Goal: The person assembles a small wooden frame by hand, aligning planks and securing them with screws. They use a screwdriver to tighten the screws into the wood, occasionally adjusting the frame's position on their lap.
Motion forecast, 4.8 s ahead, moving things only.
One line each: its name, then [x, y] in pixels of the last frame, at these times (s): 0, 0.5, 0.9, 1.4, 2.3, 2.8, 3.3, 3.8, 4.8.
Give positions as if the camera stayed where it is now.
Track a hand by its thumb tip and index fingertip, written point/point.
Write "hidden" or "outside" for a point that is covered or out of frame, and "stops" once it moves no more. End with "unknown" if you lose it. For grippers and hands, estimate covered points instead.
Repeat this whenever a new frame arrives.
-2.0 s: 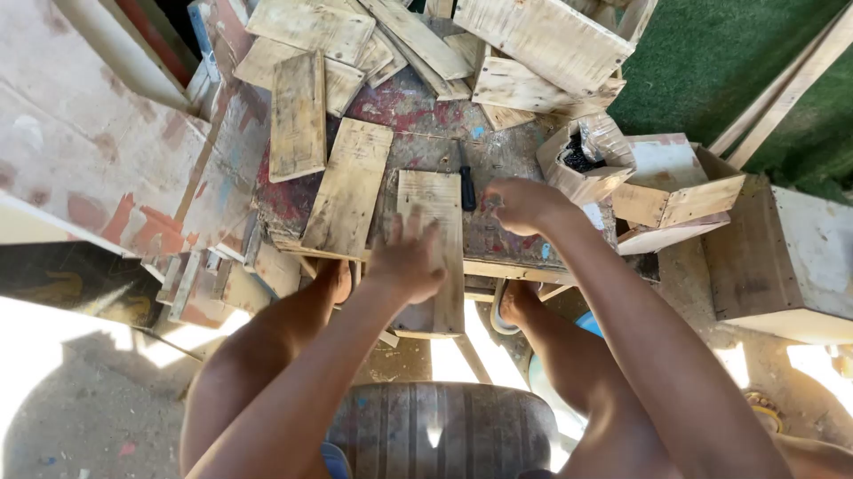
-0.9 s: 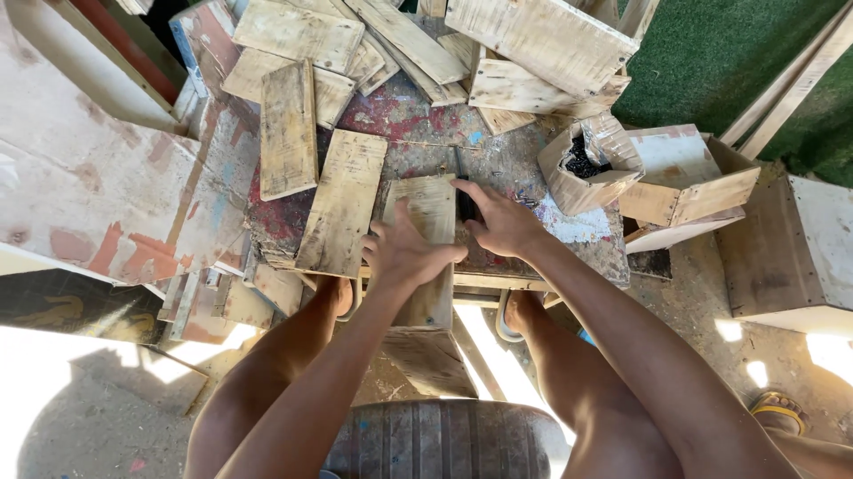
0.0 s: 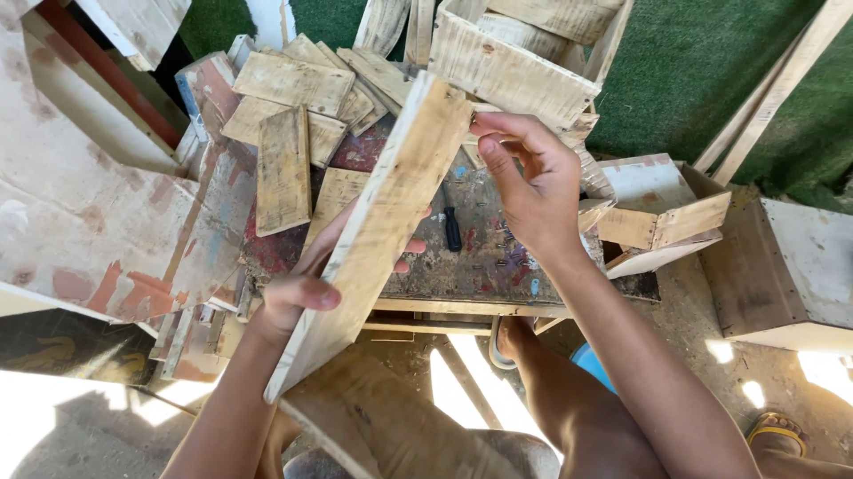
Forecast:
L-shaped wooden frame piece: [373, 239] [421, 240] [459, 246] [453, 241] [453, 287] [440, 280] [434, 287] [415, 310] [592, 312]
left hand: [335, 315]/[404, 192] [394, 329]/[411, 207] [451, 342]/[434, 216] [468, 341]/[441, 224] [487, 315]/[447, 260] [485, 298]/[428, 254] [475, 289]/[415, 243] [452, 302]/[391, 252] [393, 366]/[392, 344]
right hand: [479, 139]/[478, 114] [504, 143]/[489, 130] [574, 144]/[520, 142] outside/[672, 471] [699, 466]/[702, 459] outside unknown

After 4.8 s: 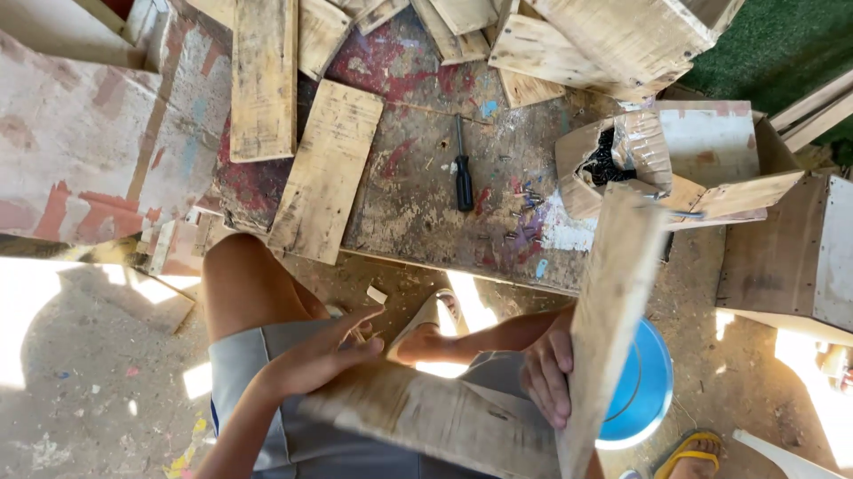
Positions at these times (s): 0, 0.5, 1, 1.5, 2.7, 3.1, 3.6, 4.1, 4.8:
L-shaped wooden frame piece: [606, 339] [491, 321] [498, 362] [513, 358] stops
short wooden plank: [327, 172] [327, 172] [327, 172] [327, 172] [367, 210] [401, 233] [408, 236] [417, 228] [412, 231]
left hand: [376, 345]/[380, 306] [344, 421]/[348, 429] [346, 462]/[401, 455] [361, 446]/[409, 428] [332, 233]/[361, 209] [373, 239]/[397, 229] [391, 236]/[410, 227] [406, 229]/[419, 216] [407, 234]/[424, 220]
right hand: [586, 376]/[559, 368] [524, 335]/[454, 340] [518, 414]/[506, 371] [522, 386]/[521, 334] [553, 328]/[558, 292] [533, 310]/[547, 273] [509, 318]/[528, 274] stops

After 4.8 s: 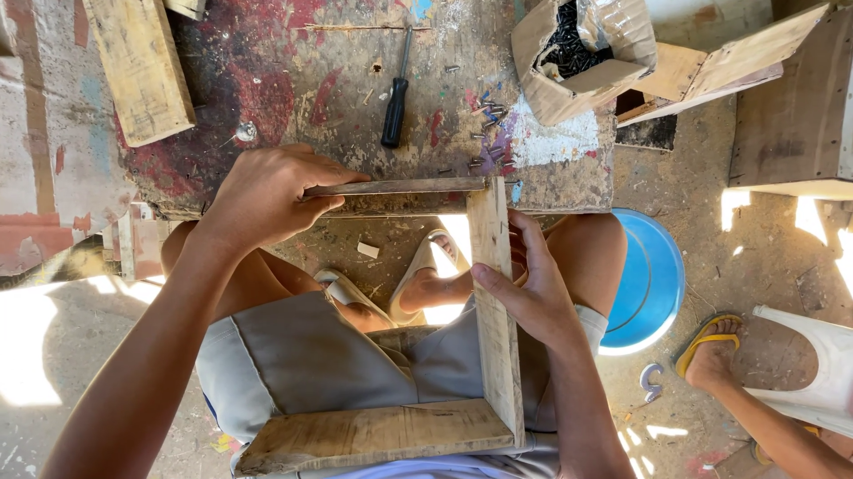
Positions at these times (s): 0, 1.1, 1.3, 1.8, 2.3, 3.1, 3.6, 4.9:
black-handled screwdriver: [399, 87] [399, 87] [399, 87] [399, 87] [399, 87] [399, 87] [399, 87] [451, 21]
right hand: [474, 271]/[495, 214] [475, 268]/[496, 211] [474, 268]/[496, 211] [473, 266]/[497, 210] [522, 224]/[511, 203] [524, 204]/[502, 176] [511, 195]/[508, 195] [460, 55]/[462, 56]

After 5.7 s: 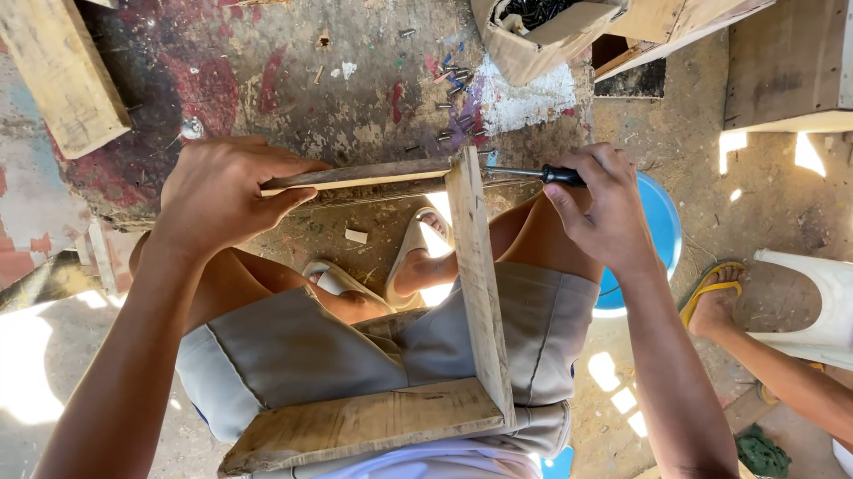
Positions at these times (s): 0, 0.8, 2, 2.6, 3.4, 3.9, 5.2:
black-handled screwdriver: [546, 174] [539, 169] [538, 168] [541, 162] [535, 175] [535, 156] [533, 162]
right hand: [548, 186]/[554, 170] [538, 176]/[544, 163] [536, 174]/[540, 161] [563, 171]/[541, 162] [541, 179]/[540, 170] [549, 161]/[531, 146] [542, 160]/[535, 149]

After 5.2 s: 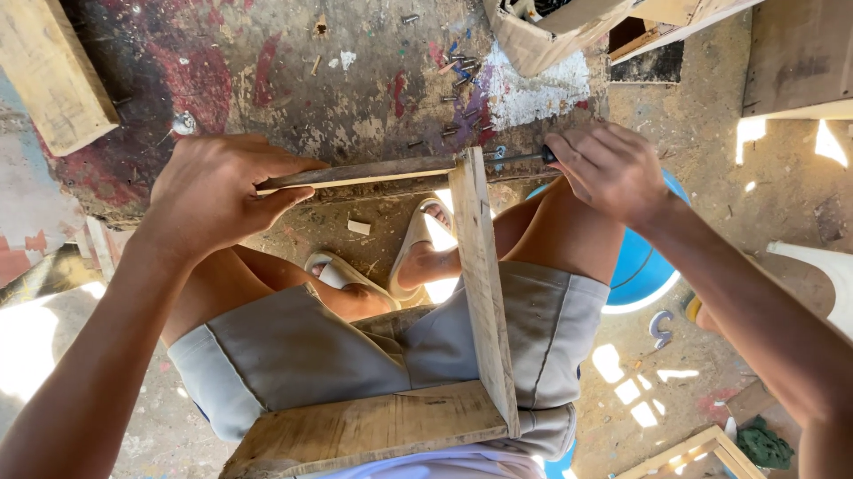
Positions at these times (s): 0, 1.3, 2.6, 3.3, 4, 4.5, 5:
short wooden plank: [320, 177] [318, 176] [320, 173] [234, 120] [232, 125] [298, 217] [294, 190]
black-handled screwdriver: [545, 154] [547, 159] [549, 160] [575, 173] [602, 200] [573, 200] [565, 201]
left hand: [309, 188]/[318, 170] [309, 188]/[318, 168] [300, 183]/[301, 173] [270, 227]/[271, 153] [306, 200]/[360, 146] [363, 215]/[372, 190] [388, 176]/[414, 156]
right hand: [554, 152]/[548, 141] [559, 165]/[551, 159] [561, 167]/[556, 156] [586, 186]/[582, 162] [607, 216]/[602, 198] [580, 209]/[575, 201] [574, 209]/[568, 201]

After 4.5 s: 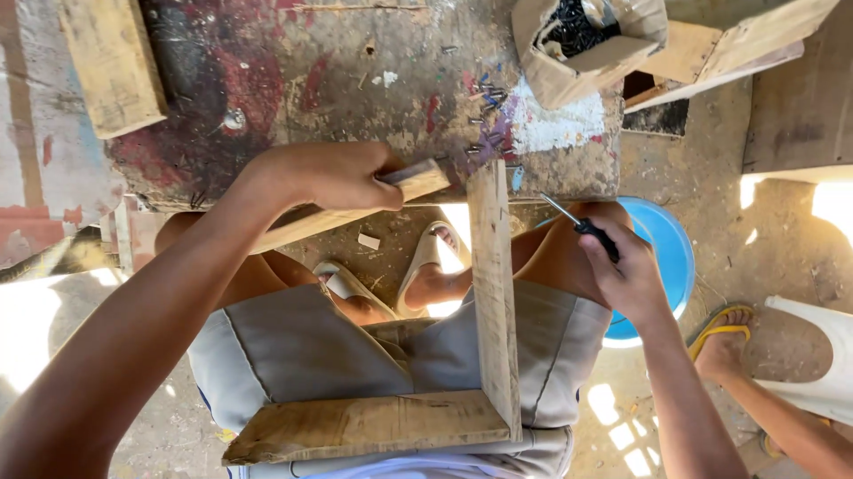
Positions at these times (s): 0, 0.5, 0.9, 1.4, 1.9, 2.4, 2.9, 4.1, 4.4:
short wooden plank: [333, 210] [329, 188] [341, 167] [351, 171] [350, 168] [349, 161] [345, 159] [352, 160] [354, 159]
black-handled screwdriver: [582, 225] [575, 226] [576, 224] [559, 202] [530, 174] [516, 179] [516, 177] [537, 176] [534, 178]
left hand: [394, 213]/[401, 195] [415, 185]/[440, 169] [427, 169]/[452, 165] [435, 174]/[459, 166] [451, 178]/[463, 160] [454, 178]/[466, 157] [453, 178]/[467, 158] [460, 178]/[477, 159] [464, 179]/[482, 158]
right hand: [588, 234]/[584, 227] [582, 234]/[577, 226] [584, 233]/[579, 224] [563, 211]/[554, 205] [516, 190]/[513, 189] [513, 191]/[509, 194] [514, 190]/[513, 194] [532, 189]/[528, 192] [532, 190]/[529, 195]

